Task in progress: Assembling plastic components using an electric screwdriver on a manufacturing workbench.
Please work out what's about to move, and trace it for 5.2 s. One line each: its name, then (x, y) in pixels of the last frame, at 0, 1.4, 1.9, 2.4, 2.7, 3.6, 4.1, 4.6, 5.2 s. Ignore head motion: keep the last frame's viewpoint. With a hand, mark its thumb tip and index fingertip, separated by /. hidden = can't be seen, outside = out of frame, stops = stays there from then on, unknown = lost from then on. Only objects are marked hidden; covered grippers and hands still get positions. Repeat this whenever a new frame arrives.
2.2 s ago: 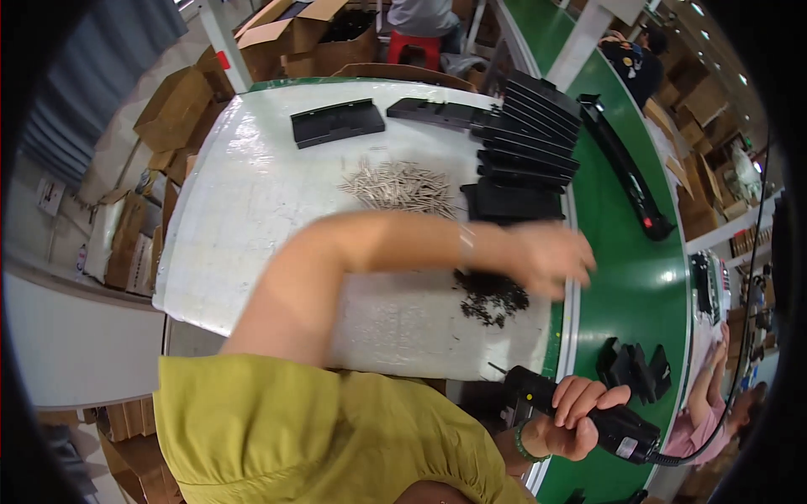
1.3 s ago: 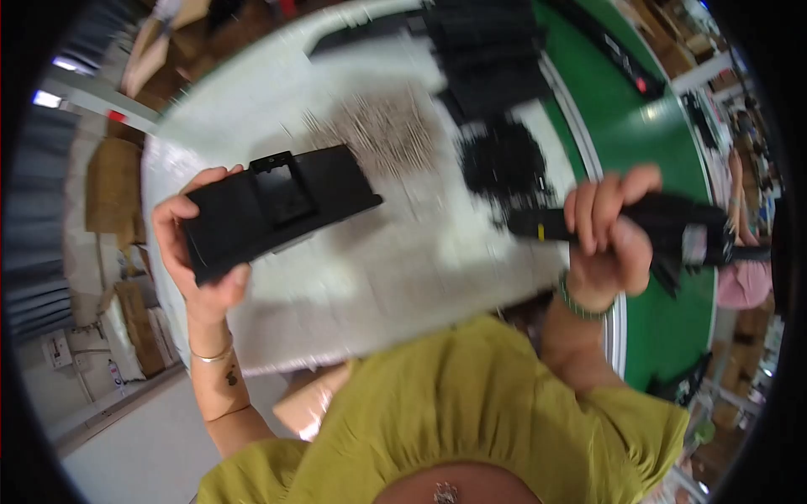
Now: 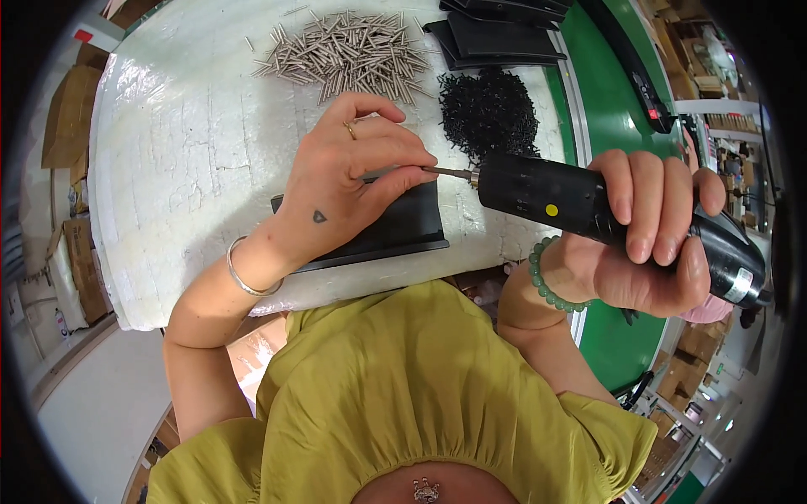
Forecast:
black electric screwdriver: (612, 214) (563, 230) (470, 228) (430, 234) (385, 232) (588, 161) (650, 206) (627, 206) (617, 219)
small metal spring: hidden (294, 159) (339, 193) (341, 195) (346, 197) (344, 208) (344, 215) stops
left hand: (418, 177)/(427, 157) (290, 157)/(296, 143) (324, 213)/(328, 200) (335, 216)/(335, 206) (354, 220)/(343, 222) (350, 214)/(349, 198) (473, 157)/(482, 140) (472, 156)/(468, 135) (335, 75)/(345, 52)
right hand: (694, 264)/(715, 204) (603, 275)/(642, 200) (499, 278)/(521, 185) (415, 286)/(442, 205) (349, 275)/(363, 192) (576, 147)/(587, 108) (690, 230)/(717, 179) (678, 240)/(702, 193) (643, 246)/(667, 196)

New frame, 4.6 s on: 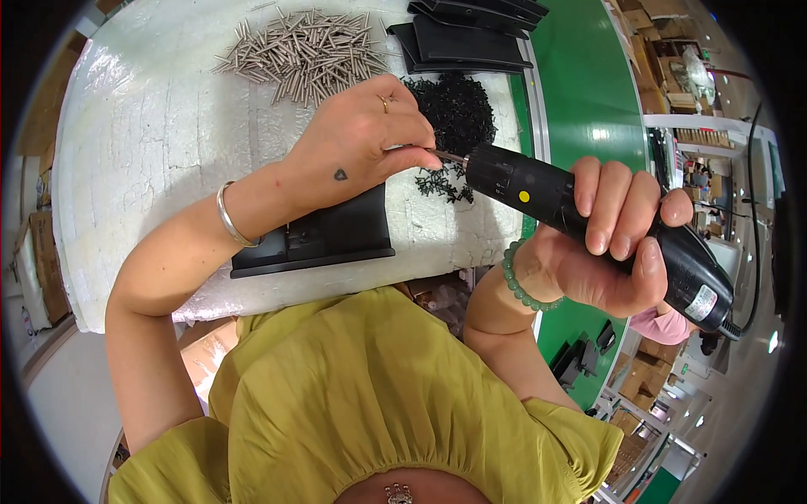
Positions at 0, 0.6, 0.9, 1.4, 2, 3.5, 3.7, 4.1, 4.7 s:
black electric screwdriver: (599, 224) (588, 240) (588, 245) (469, 253) (410, 252) (558, 186) (578, 195) (580, 181) (610, 200)
black plastic housing assembly: (313, 236) (313, 236) (313, 236) (313, 236) (313, 236) (312, 248) (305, 276) (297, 232) (286, 242)
small metal spring: hidden hidden (224, 56) (305, 196) (307, 196) (298, 213) hidden hidden hidden
left hand: (427, 163)/(424, 140) (289, 71)/(302, 47) (210, 61)/(216, 56) (286, 207)/(287, 195) (290, 209)/(288, 204) (297, 293)/(301, 235) (269, 308)/(286, 250) (285, 279)/(294, 182) (432, 164)/(437, 141)
right hand: (655, 264)/(686, 214) (617, 271)/(649, 218) (614, 268)/(652, 214) (507, 312)/(563, 229) (439, 311)/(463, 212) (562, 182)/(578, 108) (569, 178)/(587, 123) (568, 160)/(585, 116) (630, 195)/(654, 140)

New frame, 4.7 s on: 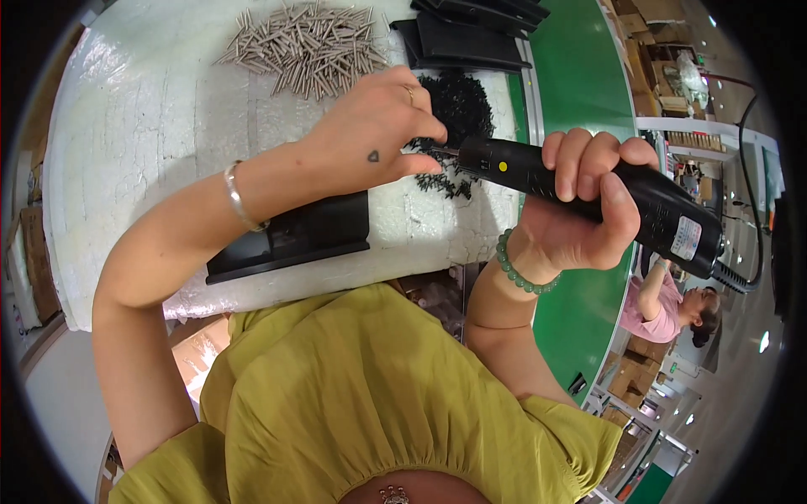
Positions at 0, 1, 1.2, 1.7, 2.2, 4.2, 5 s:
black electric screwdriver: (593, 189) (610, 218) (605, 219) (598, 211) (542, 217) (236, 230) (548, 150)
small metal spring: hidden hidden hidden (349, 25) (276, 114) (267, 196) hidden
left hand: (426, 158)/(431, 136) (453, 160)/(444, 132) (442, 168)/(432, 139) (320, 24)/(341, 27) (269, 125)/(279, 109) (277, 217)/(272, 216) (298, 277)/(313, 198)
right hand: (611, 185)/(634, 135) (664, 254)/(697, 208) (658, 258)/(689, 214) (632, 239)/(657, 191) (598, 258)/(636, 191) (230, 307)/(216, 237) (534, 126)/(551, 87)

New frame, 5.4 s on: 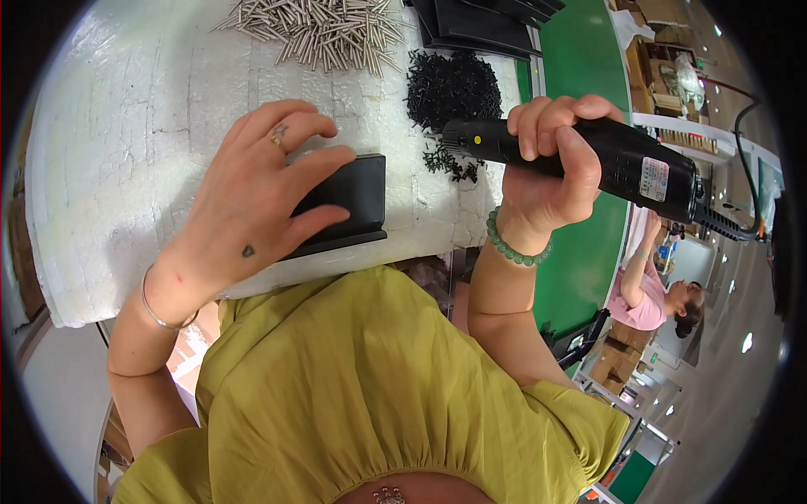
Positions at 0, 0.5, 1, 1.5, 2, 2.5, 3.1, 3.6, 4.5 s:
black electric screwdriver: (576, 154) (607, 188) (613, 196) (593, 236) (595, 229) (586, 218) (494, 229) (463, 229) (358, 265)
small metal spring: hidden hidden hidden hidden hidden (317, 64) (299, 175) (301, 175) (308, 181)
left hand: (323, 211)/(341, 152) (429, 135)/(443, 114) (437, 130)/(432, 110) (412, 160)/(395, 142) (340, 36)/(338, 38) (307, 69)/(305, 63) (280, 187)/(279, 180) (282, 189)/(279, 182) (301, 203)/(283, 211)
right hand: (564, 135)/(584, 101) (651, 211)/(678, 170) (661, 233)/(694, 193) (620, 284)/(665, 243) (613, 253)/(653, 209) (610, 247)/(649, 197) (537, 296)/(588, 224) (489, 297)/(538, 209) (319, 295)/(346, 211)

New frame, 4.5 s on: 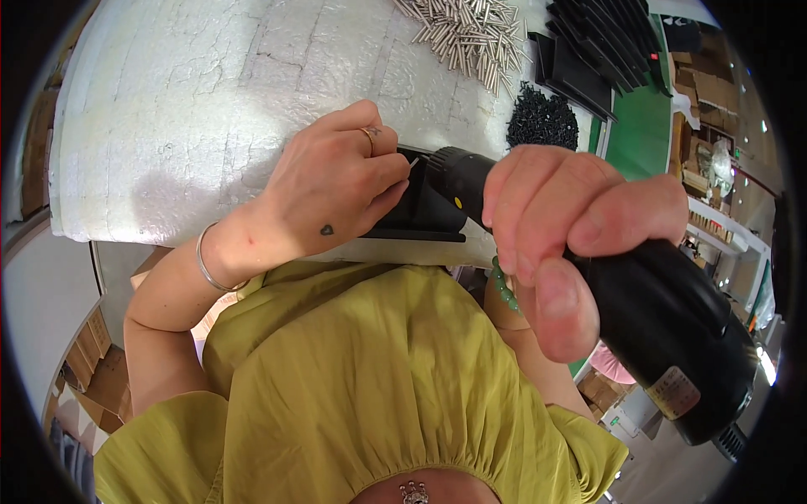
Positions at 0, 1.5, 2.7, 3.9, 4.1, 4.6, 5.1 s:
black electric screwdriver: (599, 265) (623, 262) (655, 304) (650, 286) (645, 308) (638, 294) (627, 299)
black notched plastic plate with rim: hidden hidden outside outside outside (401, 37) (361, 148)
black notched plastic plate: hidden hidden outside outside outside outside (248, 118)
left hand: (396, 182)/(380, 183) (397, 148)/(427, 124) (519, 50)/(564, 23) outside outside (277, 54)/outside (268, 137)/(337, 79)
right hand: (528, 281)/(605, 223) (609, 251)/(641, 221) (648, 323)/(671, 300) (646, 288)/(663, 265) (640, 308)/(658, 286) (643, 309)/(662, 282) (643, 319)/(665, 293)

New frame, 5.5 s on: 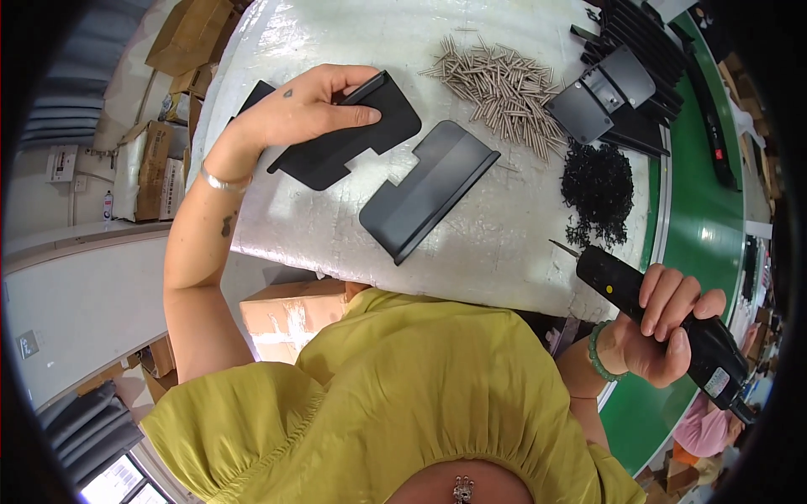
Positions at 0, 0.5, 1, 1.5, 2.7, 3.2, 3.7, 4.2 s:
black electric screwdriver: (664, 320) (660, 313) (654, 306) (658, 306) (641, 284) (589, 225) (579, 224) (556, 211)
black notched plastic plate with rim: (429, 192) (429, 192) (429, 192) (447, 200) (474, 254) stops
black notched plastic plate: (347, 134) (427, 186) (400, 177) (417, 181) (477, 227) stops
left hand: (376, 125)/(392, 110) (347, 195)/(361, 206) (347, 219)/(350, 224) (420, 225)/(417, 155) (450, 192)/(458, 184) (435, 199)/(446, 191) (444, 202)/(448, 195) (446, 206)/(449, 202)
right hand: (678, 340)/(703, 305) (674, 335)/(700, 300) (667, 329)/(696, 290) (672, 336)/(701, 294) (656, 327)/(691, 281) (593, 251)/(615, 178) (590, 261)/(613, 185) (537, 251)/(566, 179)

